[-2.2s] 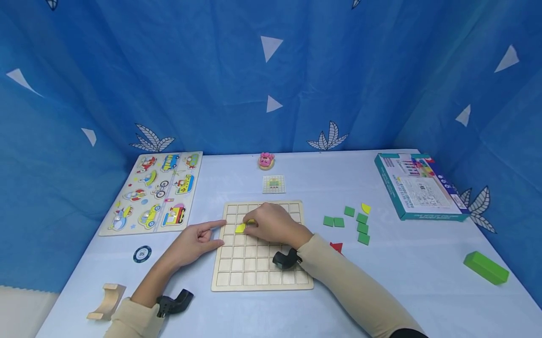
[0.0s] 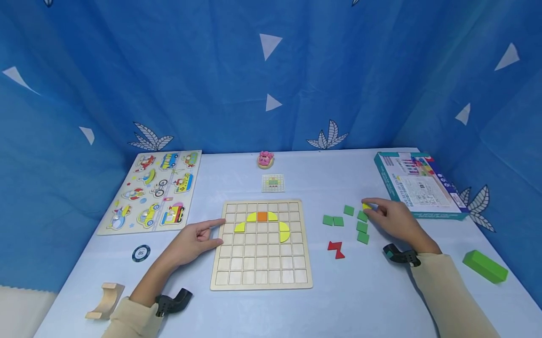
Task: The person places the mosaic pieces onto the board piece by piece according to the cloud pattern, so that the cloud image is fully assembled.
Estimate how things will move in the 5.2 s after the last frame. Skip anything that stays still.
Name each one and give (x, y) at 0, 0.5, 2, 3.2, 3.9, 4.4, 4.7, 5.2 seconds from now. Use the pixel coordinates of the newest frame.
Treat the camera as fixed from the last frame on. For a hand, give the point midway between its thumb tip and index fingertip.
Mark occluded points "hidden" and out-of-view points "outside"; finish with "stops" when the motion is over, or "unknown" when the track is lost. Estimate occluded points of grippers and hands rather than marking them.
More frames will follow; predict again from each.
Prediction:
yellow quarter-circle tile: (365, 207) (365, 208) (346, 209) (241, 245) (238, 244) (237, 245) (237, 243) (236, 239)
right hand: (366, 209) (366, 208) (350, 211) (238, 245) (234, 249) (238, 245) stops

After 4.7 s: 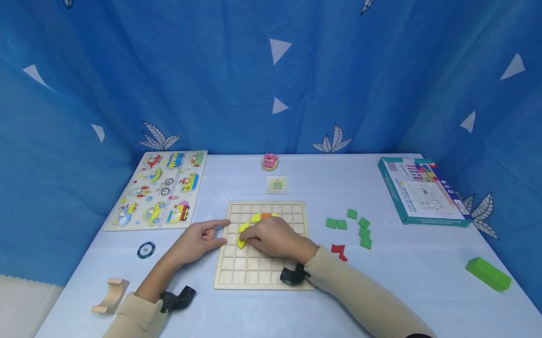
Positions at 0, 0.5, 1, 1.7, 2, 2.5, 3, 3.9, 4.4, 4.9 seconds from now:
green square tile: (341, 224) (341, 224) (341, 224) (341, 224) (341, 224) (341, 224) (342, 223) (302, 222) (271, 226) (255, 227)
right hand: (242, 243) (239, 244) (242, 241) (324, 221) (351, 226) (347, 228) (347, 228) (306, 227) (272, 230) (256, 230)

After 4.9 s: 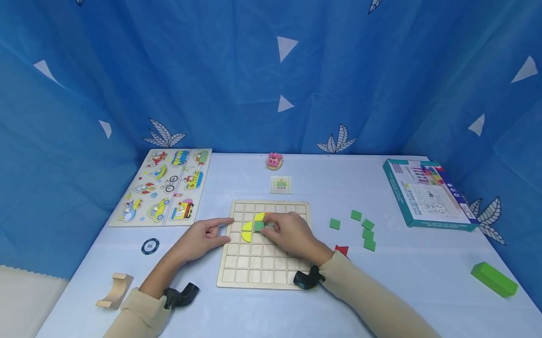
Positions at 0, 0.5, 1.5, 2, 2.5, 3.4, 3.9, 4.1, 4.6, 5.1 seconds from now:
green square tile: (335, 223) (335, 223) (335, 223) (335, 223) (335, 223) (318, 224) (288, 227) (281, 227) (269, 227) (269, 226)
right hand: (259, 229) (259, 229) (279, 224) (337, 226) (340, 228) (321, 229) (290, 231) (282, 231) (271, 228) (271, 228)

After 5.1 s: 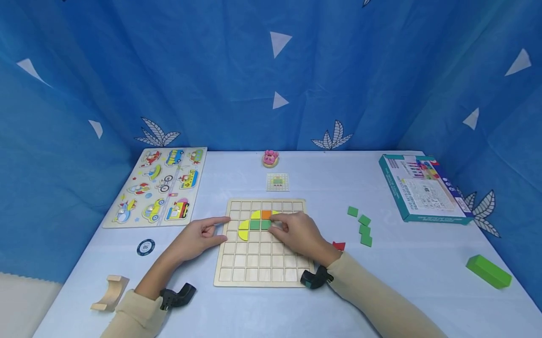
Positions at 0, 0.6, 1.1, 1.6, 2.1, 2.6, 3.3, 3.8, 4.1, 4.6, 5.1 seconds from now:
green square tile: (366, 240) (366, 240) (366, 240) (365, 239) (345, 241) (313, 234) (284, 227) (276, 224) stops
right hand: (268, 226) (349, 222) (375, 244) (370, 245) (350, 245) (317, 239) (285, 231) (278, 228) stops

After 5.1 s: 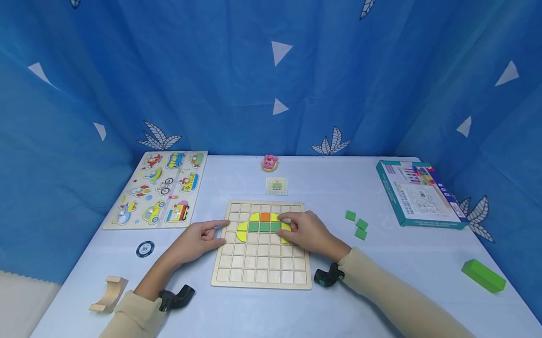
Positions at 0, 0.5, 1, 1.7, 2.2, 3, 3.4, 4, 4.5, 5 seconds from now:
green square tile: (361, 234) (361, 234) (361, 233) (361, 233) (361, 230) (299, 241) (280, 236) stops
right hand: (275, 228) (284, 229) (356, 233) (367, 239) (367, 236) (303, 245) (283, 240) (283, 239) (324, 223) (366, 228)

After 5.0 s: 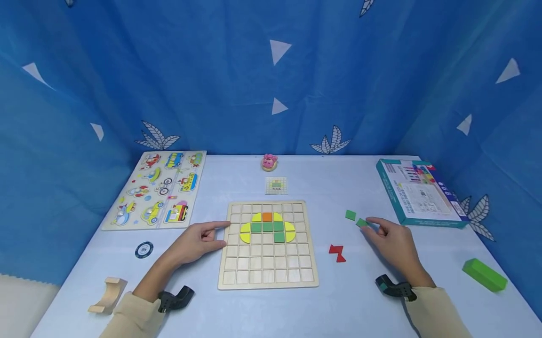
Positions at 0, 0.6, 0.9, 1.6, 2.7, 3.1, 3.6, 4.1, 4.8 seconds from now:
green square tile: (362, 223) (361, 224) (347, 225) (285, 226) (268, 238) stops
green square tile: (351, 215) (351, 215) (351, 215) (351, 215) (351, 215) (350, 215) (350, 215) (349, 215) (300, 217)
right hand: (366, 227) (366, 228) (352, 230) (287, 230) (274, 234) (322, 220) (353, 219) (353, 219) (301, 221)

